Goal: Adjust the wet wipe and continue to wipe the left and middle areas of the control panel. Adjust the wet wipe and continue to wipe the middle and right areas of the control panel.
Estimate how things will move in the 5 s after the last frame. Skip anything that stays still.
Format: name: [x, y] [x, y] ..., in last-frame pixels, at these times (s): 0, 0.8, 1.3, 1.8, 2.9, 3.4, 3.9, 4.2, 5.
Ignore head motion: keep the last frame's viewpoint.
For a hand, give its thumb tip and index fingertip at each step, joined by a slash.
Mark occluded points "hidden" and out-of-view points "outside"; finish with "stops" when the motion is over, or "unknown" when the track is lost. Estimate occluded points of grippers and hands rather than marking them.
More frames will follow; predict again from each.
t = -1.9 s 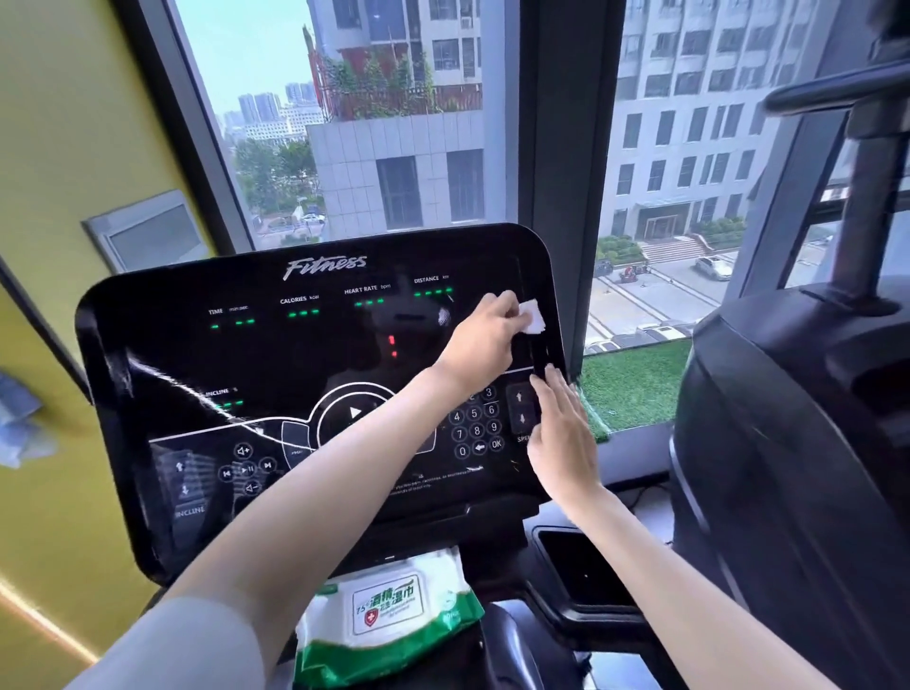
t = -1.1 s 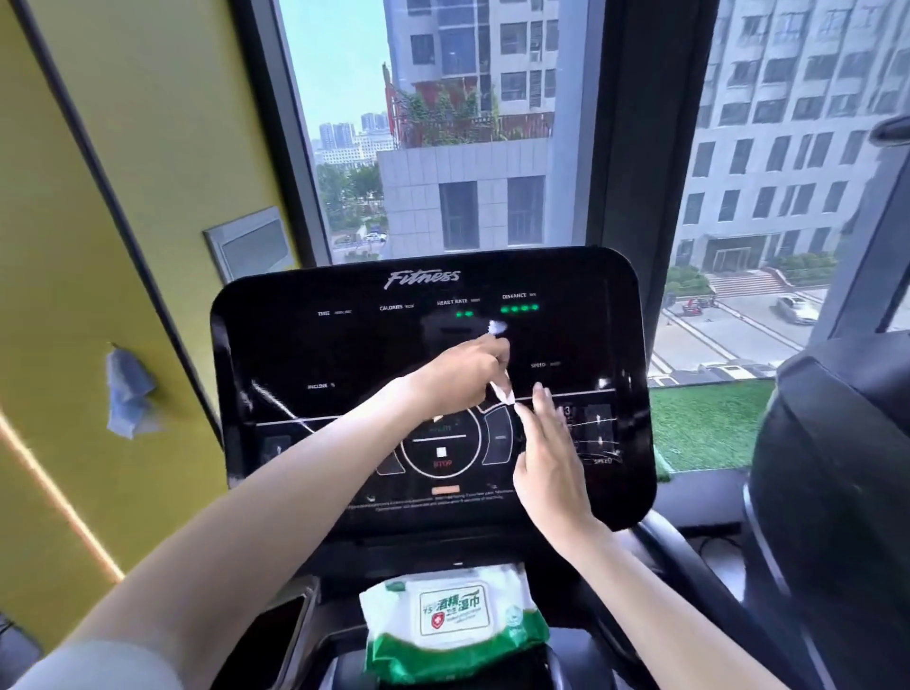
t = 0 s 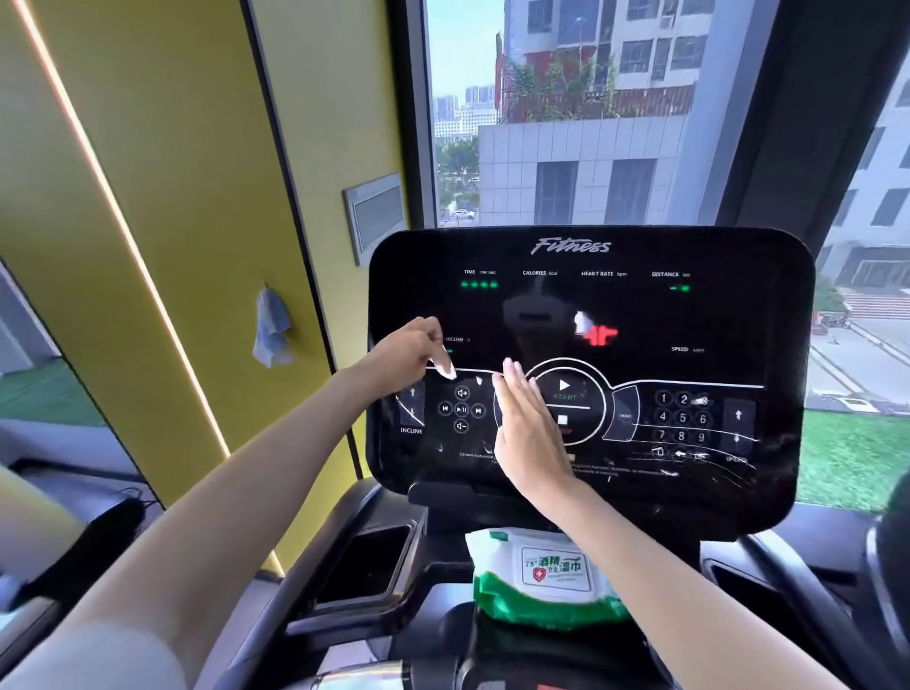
white wet wipe: [445, 370] [413, 407] [401, 331] [405, 402] [485, 402] [493, 405] [493, 434] [477, 356] [457, 424]
left hand: [412, 356]/[449, 370] [411, 417]/[422, 402] [380, 348]/[393, 335] [389, 397]/[404, 389] [465, 405]/[481, 401] [469, 408]/[489, 400] [460, 430]/[488, 426] [451, 363]/[469, 357] [457, 427]/[460, 412]
right hand: [523, 424]/[504, 370] [432, 427]/[436, 421] [459, 431]/[443, 401] [492, 454]/[467, 418] [525, 489]/[501, 444] [529, 479]/[504, 431] [530, 479]/[505, 430] [538, 488]/[505, 442] [467, 440]/[484, 412]

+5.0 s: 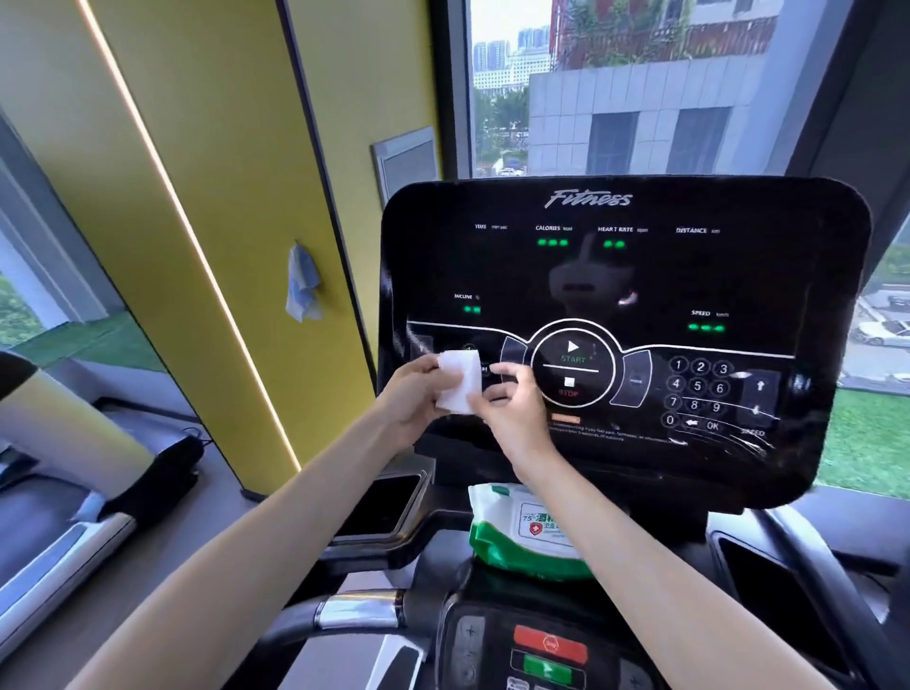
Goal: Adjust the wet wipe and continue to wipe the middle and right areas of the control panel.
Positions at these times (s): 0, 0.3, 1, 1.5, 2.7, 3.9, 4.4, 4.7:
white wet wipe: [459, 380] [453, 390] [452, 374] [443, 397] [451, 368] [506, 400] [421, 354] [408, 379]
left hand: [460, 383]/[463, 369] [445, 409]/[438, 388] [447, 382]/[462, 368] [429, 377]/[438, 367] [453, 376]/[450, 367] [481, 398]/[499, 390] [410, 367]/[417, 366] [403, 377]/[409, 388]
right hand: [468, 395]/[488, 369] [473, 401]/[472, 371] [473, 371]/[455, 367] [450, 385]/[453, 392] [483, 391]/[464, 373] [527, 474]/[515, 418] [520, 465]/[513, 413] [513, 475]/[517, 420]

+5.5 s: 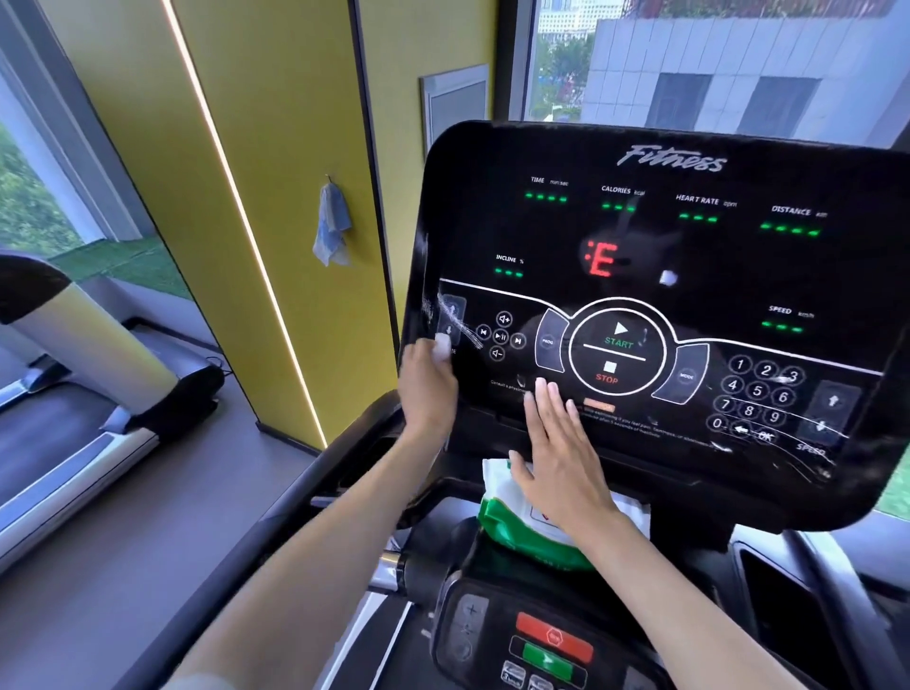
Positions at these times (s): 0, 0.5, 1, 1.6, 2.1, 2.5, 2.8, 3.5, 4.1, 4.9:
white wet wipe: [442, 346] [516, 367] [555, 379] [489, 340] [520, 352] [529, 360] [568, 375] [700, 421] [604, 390] [682, 400]
left hand: [431, 358]/[436, 354] [500, 377]/[508, 377] [535, 389]/[542, 384] [483, 351]/[485, 354] [512, 369]/[513, 364] [516, 376]/[518, 371] [552, 388]/[556, 384] [677, 436]/[679, 427] [597, 405]/[598, 407] [658, 417]/[667, 416]
right hand: [518, 450]/[536, 396] [561, 467]/[573, 413] [569, 472]/[583, 416] [576, 485]/[582, 416] [621, 482]/[633, 434] [646, 518]/[665, 456] [642, 534]/[665, 465] [715, 520]/[694, 473] [755, 530]/[729, 475] [763, 557]/[768, 487]

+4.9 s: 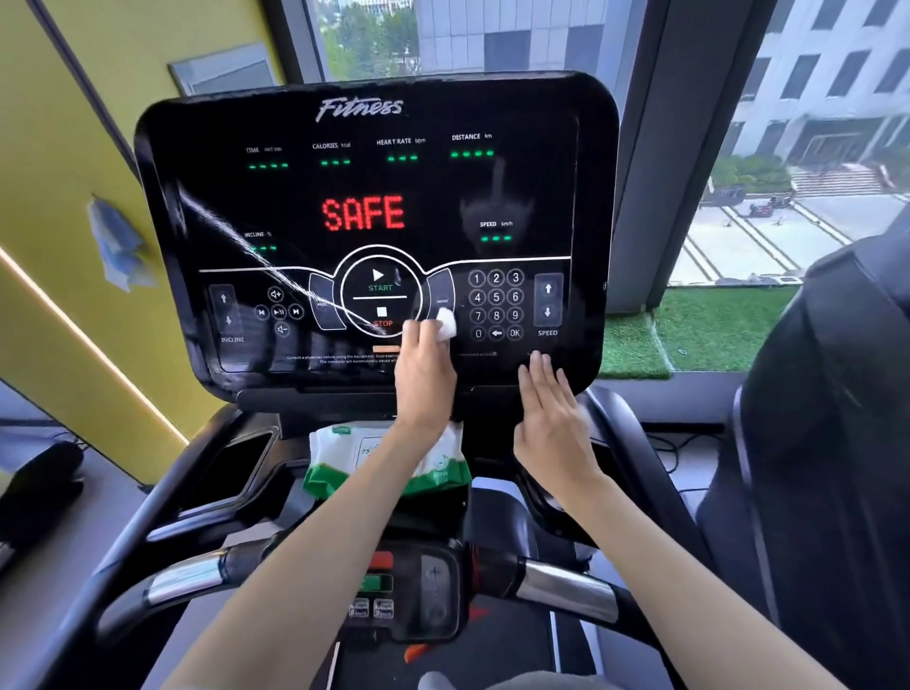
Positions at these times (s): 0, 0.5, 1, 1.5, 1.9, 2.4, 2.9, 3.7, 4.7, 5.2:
white wet wipe: [445, 323] [482, 321] [537, 367] [527, 370] [547, 322] [564, 372] [549, 269] [498, 228] [478, 324] [448, 288]
left hand: [431, 343]/[436, 340] [469, 340]/[473, 333] [489, 369]/[526, 368] [477, 370]/[513, 371] [494, 336]/[528, 327] [519, 376]/[548, 371] [511, 298]/[542, 279] [464, 271]/[497, 237] [441, 340]/[478, 321] [414, 309]/[447, 287]
right hand: [538, 430]/[530, 373] [543, 435]/[531, 374] [565, 414]/[556, 391] [564, 408]/[565, 411] [580, 415]/[575, 403] [576, 415]/[572, 383] [568, 419]/[566, 403] [554, 414]/[552, 364] [477, 385]/[484, 354] [474, 383]/[486, 349]

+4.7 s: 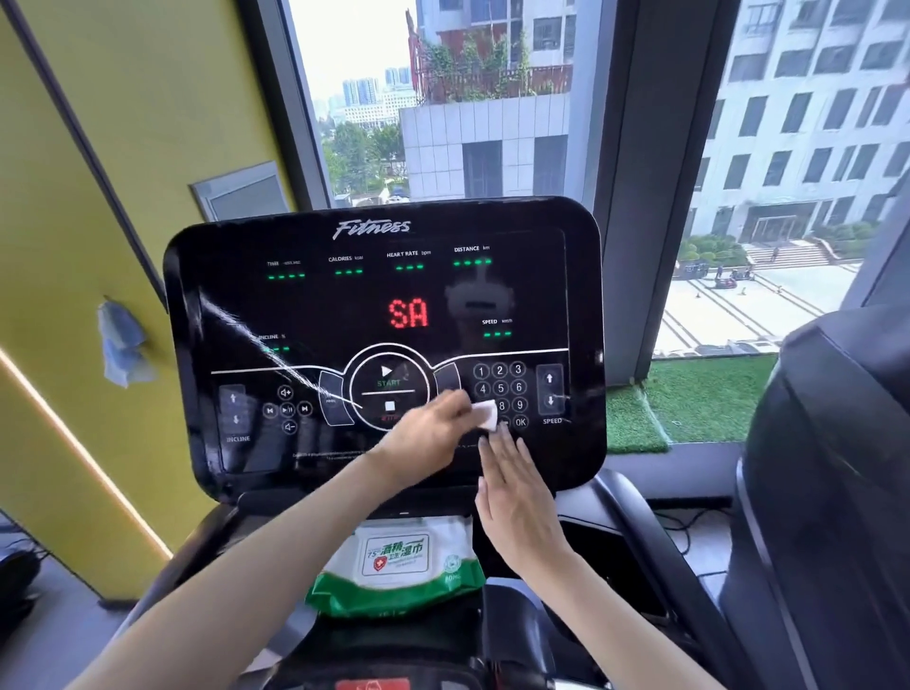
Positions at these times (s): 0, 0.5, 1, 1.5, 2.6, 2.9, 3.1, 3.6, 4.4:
white wet wipe: [485, 414] [454, 380] [355, 334] [408, 408] [306, 384] [339, 401] [365, 412] [362, 421] [556, 390]
left hand: [448, 431]/[485, 412] [421, 401]/[453, 380] [355, 355]/[361, 346] [375, 426]/[405, 405] [299, 406]/[305, 379] [316, 426]/[336, 398] [346, 440]/[367, 413] [358, 439]/[360, 433] [547, 394]/[564, 379]
right hand: [487, 477]/[491, 443] [484, 474]/[492, 438] [444, 467]/[450, 431] [452, 482]/[452, 431] [458, 481]/[449, 430] [459, 482]/[449, 430] [456, 478]/[448, 430] [457, 479]/[448, 428] [610, 436]/[599, 400]

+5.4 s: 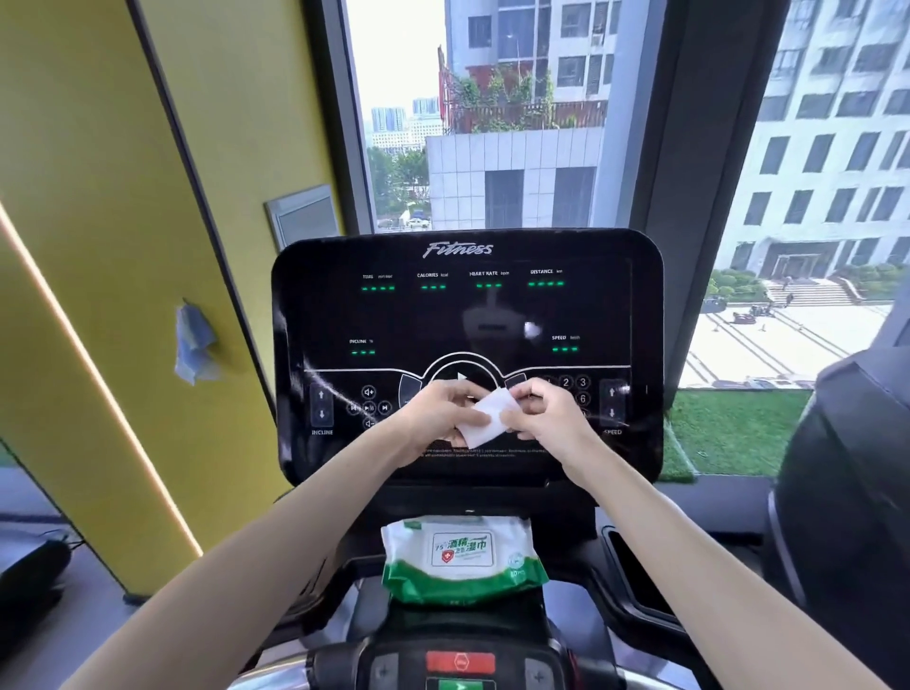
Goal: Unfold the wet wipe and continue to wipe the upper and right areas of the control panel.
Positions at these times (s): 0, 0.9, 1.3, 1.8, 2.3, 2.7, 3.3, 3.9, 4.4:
white wet wipe: [491, 417] [446, 412] [431, 413] [425, 421] [419, 412] [386, 420] [409, 430] [406, 440] [404, 428]
left hand: [487, 423]/[496, 410] [437, 403]/[438, 401] [418, 410]/[431, 399] [369, 420]/[394, 415] [368, 382]/[394, 427] [380, 396]/[394, 389] [372, 417]/[390, 412] [401, 422]/[407, 419] [399, 421]/[395, 415]
right hand: [503, 417]/[504, 403] [434, 423]/[442, 412] [422, 424]/[429, 415] [450, 379]/[454, 378] [411, 382]/[411, 377] [423, 383]/[415, 412] [431, 412]/[417, 397] [423, 409]/[411, 400] [412, 404]/[429, 411]

